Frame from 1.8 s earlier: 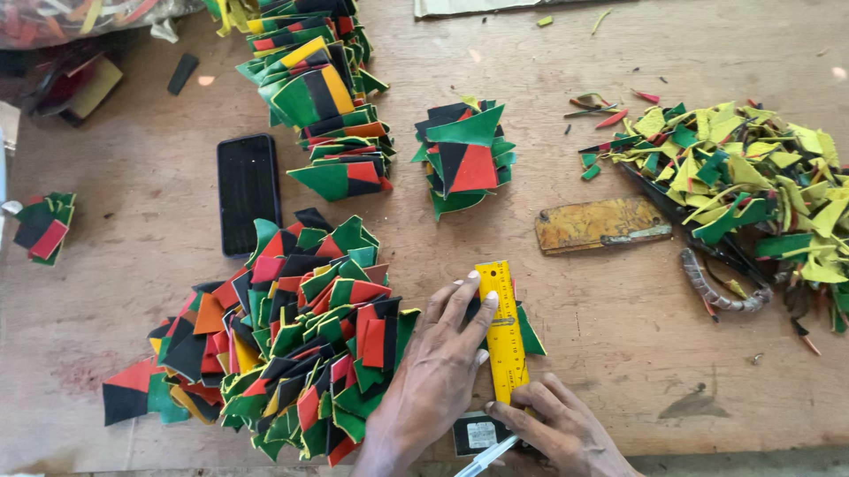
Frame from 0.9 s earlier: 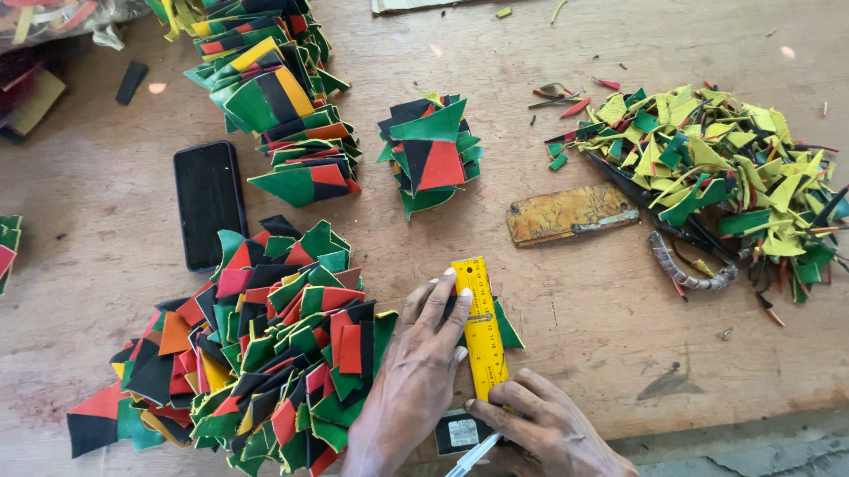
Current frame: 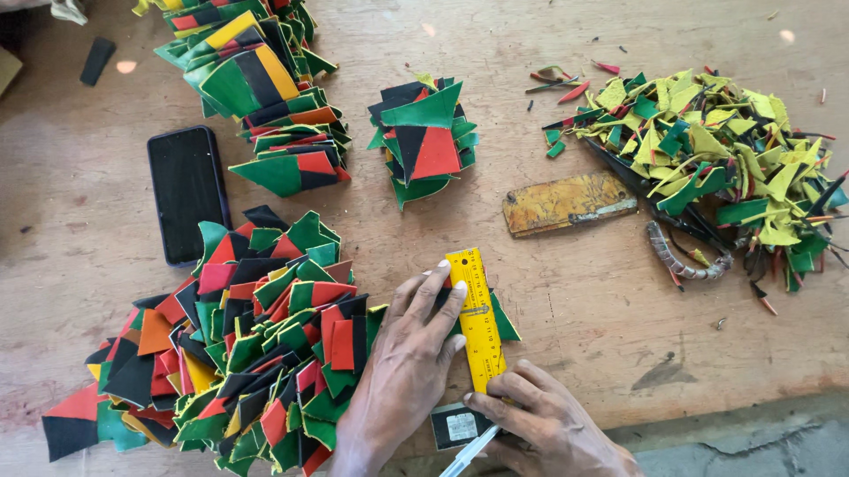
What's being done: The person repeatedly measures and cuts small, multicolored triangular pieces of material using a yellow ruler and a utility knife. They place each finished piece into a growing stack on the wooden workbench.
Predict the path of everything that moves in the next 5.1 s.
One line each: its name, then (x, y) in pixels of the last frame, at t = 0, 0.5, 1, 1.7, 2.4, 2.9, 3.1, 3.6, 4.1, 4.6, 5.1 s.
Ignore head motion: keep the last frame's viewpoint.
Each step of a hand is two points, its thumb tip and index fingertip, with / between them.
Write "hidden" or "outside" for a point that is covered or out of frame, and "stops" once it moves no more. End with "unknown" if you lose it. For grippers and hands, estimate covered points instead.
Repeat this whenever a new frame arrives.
yellow try square ruler: (482, 337) (501, 349) (484, 336) (479, 337) (478, 340) (476, 340) (475, 339) (475, 339) (556, 332) (572, 330) (505, 343)
pale blue pen: (470, 452) (513, 466) (478, 459) (480, 457) (594, 318) (557, 296) (560, 306) (580, 394) (528, 444) (553, 435) (512, 473)
pointed green, black and red patchwork piece: (478, 313) (448, 309) (465, 312) (473, 312) (473, 312) (473, 312) (473, 312) (473, 312) (472, 313) (480, 322) (463, 314)
left hand: (457, 343)/(458, 286) (429, 313)/(426, 262) (444, 324)/(438, 270) (459, 350)/(458, 292) (476, 355)/(466, 287) (472, 359)/(466, 288) (472, 356)/(466, 287) (474, 355)/(463, 287) (466, 361)/(441, 266) (458, 331)/(447, 266) (449, 325)/(422, 290)
right hand: (487, 451)/(469, 401) (519, 458)/(497, 414) (502, 448)/(479, 401) (495, 446)/(470, 403) (542, 314)/(525, 292) (508, 288)/(500, 278) (511, 298)/(503, 288) (527, 371)/(517, 357) (526, 434)/(523, 376) (561, 437)/(547, 382) (523, 454)/(498, 413)

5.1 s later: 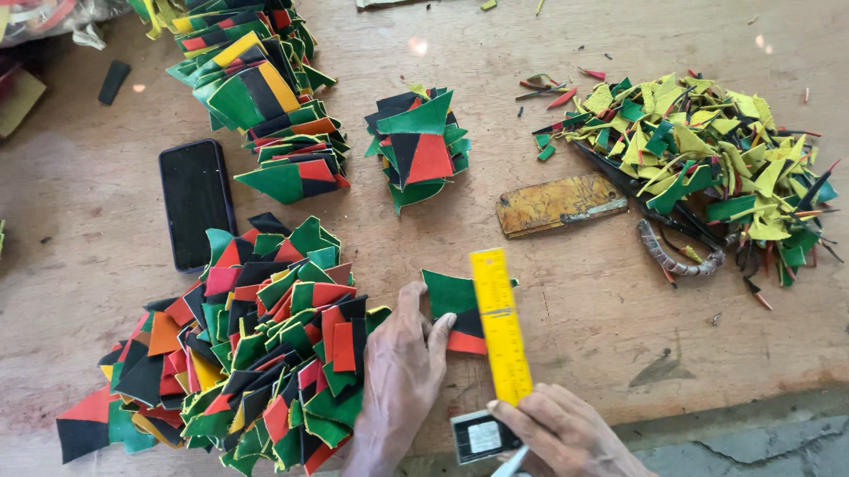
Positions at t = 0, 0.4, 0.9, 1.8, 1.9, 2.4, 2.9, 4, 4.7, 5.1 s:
yellow try square ruler: (504, 338) (476, 340) stops
pale blue pen: (512, 464) (476, 455) (479, 454) (477, 453) (478, 454) (483, 452) (483, 451) (484, 453) (579, 294) (561, 296)
left hand: (449, 320)/(422, 287) (453, 333)/(461, 273) (453, 332)/(463, 274) (452, 334)/(461, 275) (452, 334)/(461, 275) (452, 333)/(462, 276) (452, 334)/(462, 275) (459, 334)/(461, 277) (471, 351)/(452, 277) (473, 350)/(453, 277)
right hand: (524, 446)/(498, 405) (489, 443)/(467, 401) (490, 444)/(470, 401) (481, 446)/(465, 397) (484, 447)/(468, 399) (479, 446)/(472, 400) (479, 446)/(471, 399) (474, 451)/(468, 401) (519, 286)/(516, 275) (503, 287)/(501, 276)

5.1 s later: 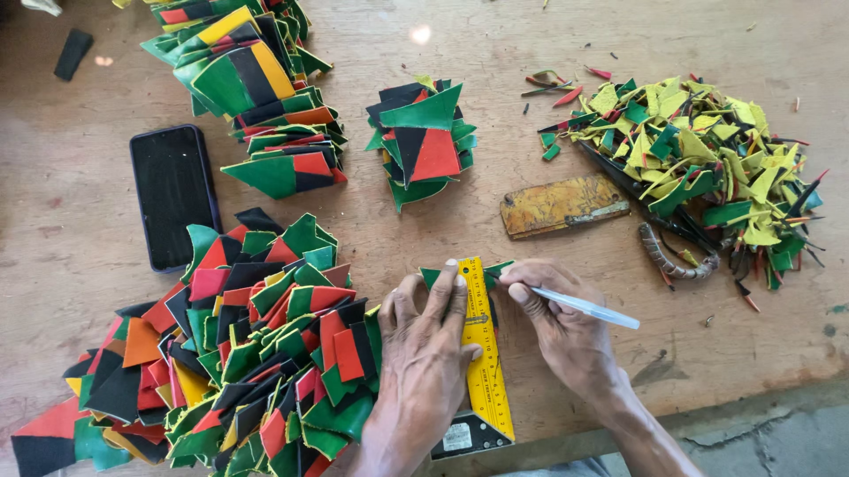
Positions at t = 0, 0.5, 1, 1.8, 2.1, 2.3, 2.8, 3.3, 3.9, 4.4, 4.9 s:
yellow try square ruler: (480, 347) (481, 346) (480, 346) (482, 345) (480, 344) (481, 344) (479, 346) (571, 331) (556, 312) (557, 312) (558, 305)
pale blue pen: (570, 302) (586, 389) (575, 341) (587, 382) (574, 340) (570, 327) (595, 324) (527, 411) (508, 385) (510, 386) (516, 383)
pointed green, black and red patchwork piece: (467, 299) (467, 299) (467, 299) (467, 299) (467, 299) (467, 299) (467, 299) (469, 303) (485, 299) (429, 164) (428, 162)
rectangular green, black and red patchwork piece: hidden hidden hidden hidden hidden hidden hidden hidden hidden (410, 346) (429, 310)
left hand: (475, 356)/(457, 280) (477, 358)/(458, 279) (476, 357)/(459, 281) (475, 357)/(459, 278) (475, 355)/(458, 279) (475, 355)/(458, 279) (473, 358)/(457, 278) (446, 326)/(423, 261) (475, 298)/(458, 257) (416, 212)/(389, 158) (426, 306)/(419, 301)
right hand: (510, 292)/(508, 280) (526, 358)/(520, 345) (518, 320)/(513, 310) (526, 353)/(519, 342) (516, 319)/(512, 309) (512, 309)/(510, 299) (529, 299)/(523, 289) (546, 412)/(536, 375) (507, 410)/(517, 354) (510, 409)/(519, 355) (518, 395)/(528, 344)

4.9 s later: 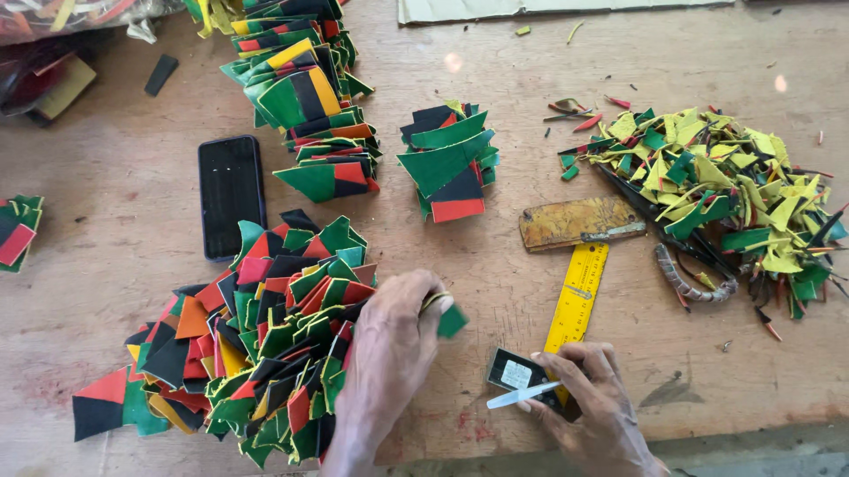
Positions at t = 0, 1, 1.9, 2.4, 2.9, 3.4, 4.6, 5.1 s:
yellow try square ruler: (569, 318) (581, 311) (565, 363) (565, 363) (565, 363) (565, 363) (530, 361) (497, 346)
pale blue pen: (527, 392) (536, 393) (583, 227) (580, 261) (586, 262) (570, 230) (528, 468) (481, 452)
rectangular green, black and red patchwork piece: (446, 317) (469, 296) (501, 313) (508, 280) (511, 263) (514, 260) (488, 304) (485, 303)
worn yellow-brown rectangular plate: (581, 223) (581, 223) (572, 222) (560, 266) (556, 251) (556, 254) (563, 218) (563, 218)
left hand: (442, 307)/(436, 302) (436, 337)/(450, 267) (487, 335)/(485, 297) (498, 314)/(491, 263) (502, 297)/(491, 244) (505, 295)/(492, 243) (467, 317)/(464, 290) (463, 321)/(465, 299)
right hand: (528, 405)/(539, 355) (538, 399)/(547, 350) (590, 238)/(598, 198) (558, 277)/(563, 231) (566, 275)/(572, 230) (557, 283)/(571, 230) (536, 452)/(518, 423) (513, 439)/(487, 405)

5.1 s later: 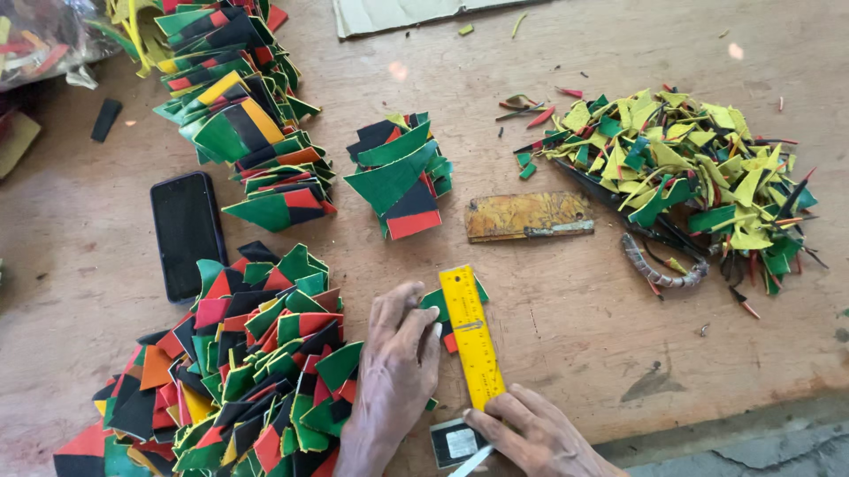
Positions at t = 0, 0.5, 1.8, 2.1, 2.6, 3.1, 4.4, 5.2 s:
pale blue pen: (471, 462) (463, 463) (466, 461) (466, 460) (469, 460) (595, 344) (555, 347) (560, 339)
left hand: (434, 335)/(433, 313) (436, 335)/(446, 295) (436, 344)/(451, 297) (462, 353)/(447, 302) (464, 357)/(446, 303) (465, 355)/(447, 295) (467, 356)/(456, 297) (467, 355)/(459, 300)
right hand: (503, 444)/(473, 413) (488, 452)/(466, 413) (487, 454)/(466, 412) (486, 455)/(466, 411) (488, 456)/(466, 413) (530, 335)/(518, 322) (503, 334)/(496, 321) (506, 330)/(502, 321)

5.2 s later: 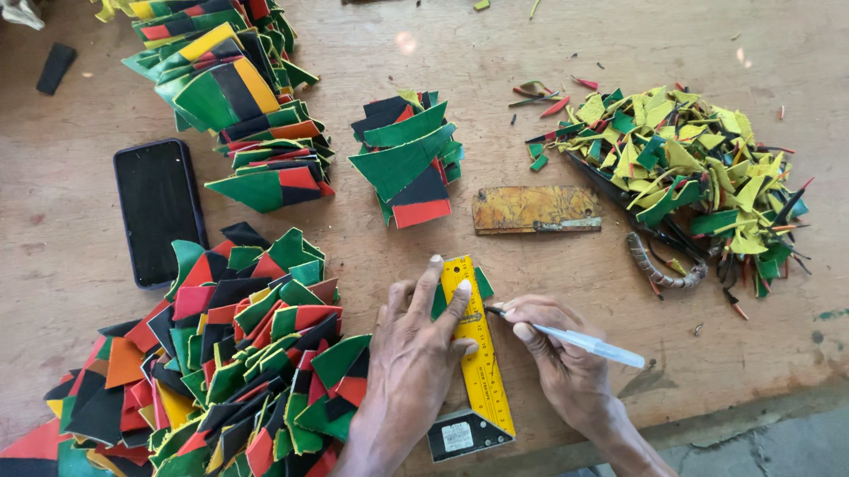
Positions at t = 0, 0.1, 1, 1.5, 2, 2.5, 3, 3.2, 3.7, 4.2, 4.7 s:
yellow try square ruler: (475, 346) (476, 343) (474, 347) (547, 342) (555, 336) (484, 353) (483, 347) stops
pale blue pen: (574, 339) (576, 339) (570, 308) (514, 434) (535, 444) (476, 468) (460, 463) stops
rectangular green, black and red patchwork piece: (462, 303) (462, 303) (462, 303) (469, 314) (477, 319) (486, 310) stops
left hand: (472, 351)/(466, 293) (471, 351)/(464, 290) (467, 353)/(461, 295) (461, 349)/(438, 330) (452, 341)/(461, 304) (446, 335)/(458, 290) (443, 345)/(479, 292) (439, 348)/(478, 293) (441, 343)/(480, 291) (436, 346)/(479, 292) (481, 359)/(480, 289)
right hand: (517, 327)/(513, 318) (516, 327)/(513, 318) (509, 293)/(505, 281) (513, 454)/(522, 397) (547, 449)/(538, 396) (501, 456)/(478, 417) (480, 455)/(467, 410) (478, 457)/(466, 409) (478, 457)/(466, 409) (476, 458)/(465, 410) (484, 455)/(466, 409)

